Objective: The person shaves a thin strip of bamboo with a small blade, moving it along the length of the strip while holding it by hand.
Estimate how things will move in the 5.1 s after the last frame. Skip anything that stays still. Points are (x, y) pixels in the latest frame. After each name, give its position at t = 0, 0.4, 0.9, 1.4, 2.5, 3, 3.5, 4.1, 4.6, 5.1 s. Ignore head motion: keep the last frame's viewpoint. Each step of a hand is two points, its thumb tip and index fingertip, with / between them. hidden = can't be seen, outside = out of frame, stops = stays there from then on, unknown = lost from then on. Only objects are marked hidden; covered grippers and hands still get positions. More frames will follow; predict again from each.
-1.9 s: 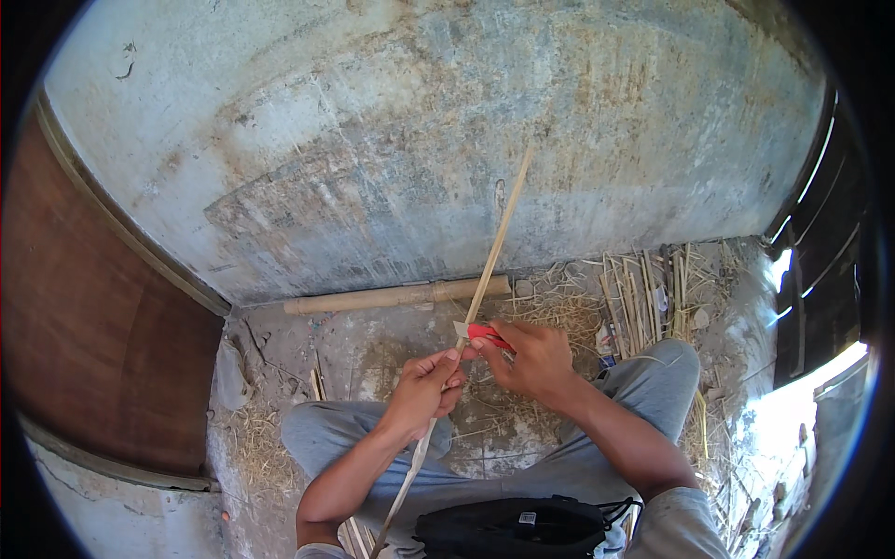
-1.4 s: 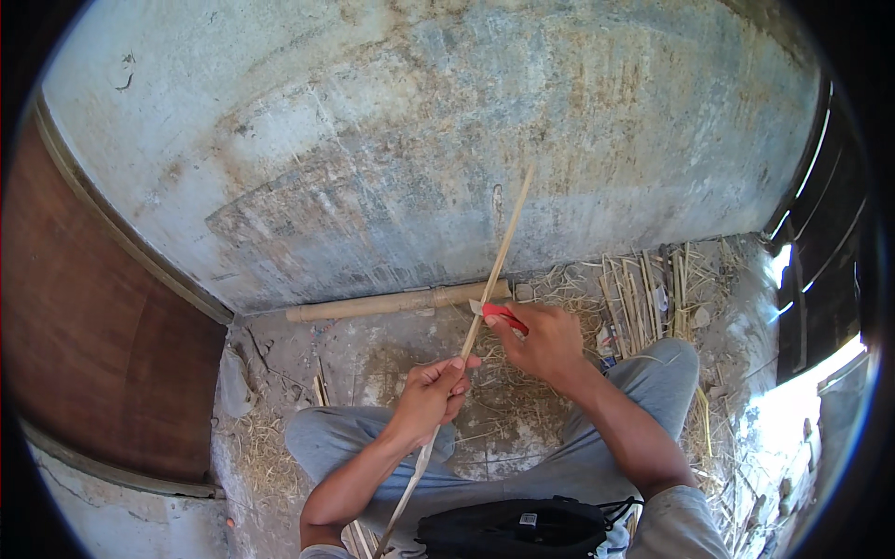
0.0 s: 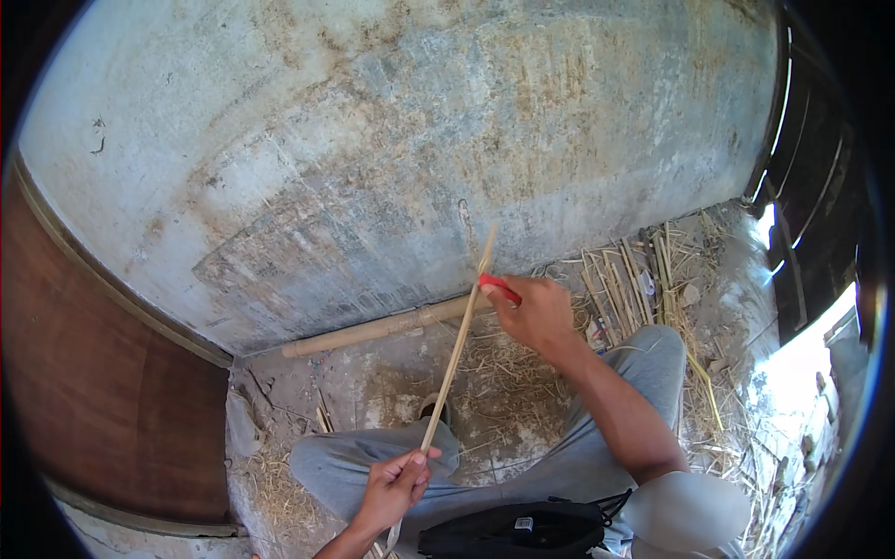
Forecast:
long thin bamboo strip: (439, 405) (432, 426) (413, 439) (438, 370) (440, 366) (441, 367) (443, 381) (434, 416) (432, 447) (417, 404)
red utility knife: (496, 285) (500, 284) (520, 298) (478, 332) (460, 358) (460, 350) (478, 321) (478, 319) (504, 293) (501, 298)
left hand: (421, 455)/(437, 457) (409, 488)/(425, 484) (392, 499)/(407, 499) (426, 397)/(447, 398) (435, 384)/(454, 383) (435, 387)/(451, 388) (434, 407)/(449, 406) (419, 463)/(434, 462) (406, 513)/(410, 530) (406, 449)/(421, 447)
right hand: (490, 292)/(501, 290) (494, 288)/(505, 286) (512, 293)/(530, 305) (473, 334)/(478, 332) (460, 369)/(473, 357) (457, 358)/(474, 351) (472, 326)/(490, 325) (473, 328)/(485, 322) (500, 296)/(512, 297) (495, 306)/(508, 306)

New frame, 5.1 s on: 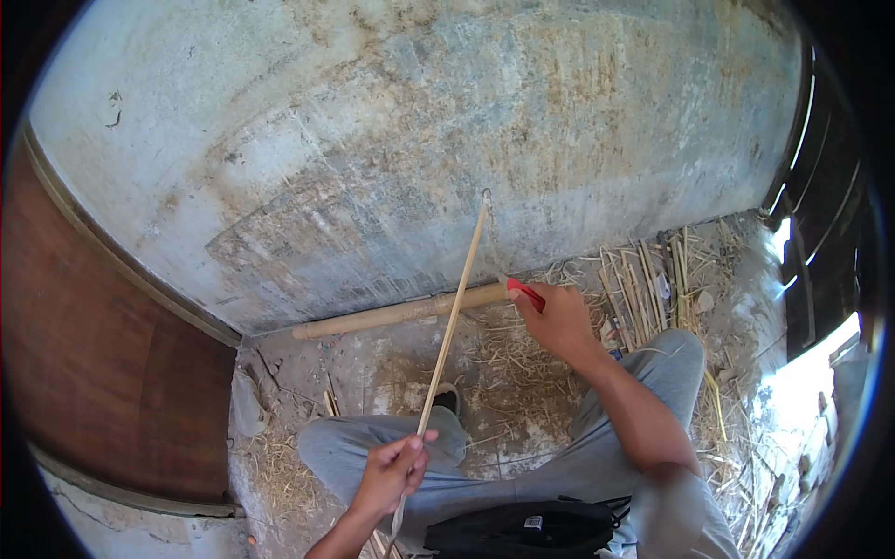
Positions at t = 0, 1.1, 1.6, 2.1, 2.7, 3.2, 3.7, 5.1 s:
long thin bamboo strip: (432, 394) (487, 350) (462, 341) (454, 351) (453, 349) (452, 346) (452, 347) (465, 391)
red utility knife: (523, 291) (516, 311) (479, 360) (466, 380) (462, 377) (461, 376) (462, 372) (508, 301)
left hand: (419, 439)/(433, 437) (476, 393)/(482, 377) (459, 392)/(470, 394) (458, 390)/(465, 403) (456, 392)/(462, 398) (453, 393)/(461, 397) (453, 393)/(460, 400) (453, 452)/(456, 454)
right hand: (517, 297)/(529, 299) (491, 326)/(495, 335) (480, 367)/(486, 358) (468, 390)/(480, 381) (463, 391)/(480, 376) (462, 390)/(478, 370) (463, 385)/(480, 366) (503, 306)/(514, 301)

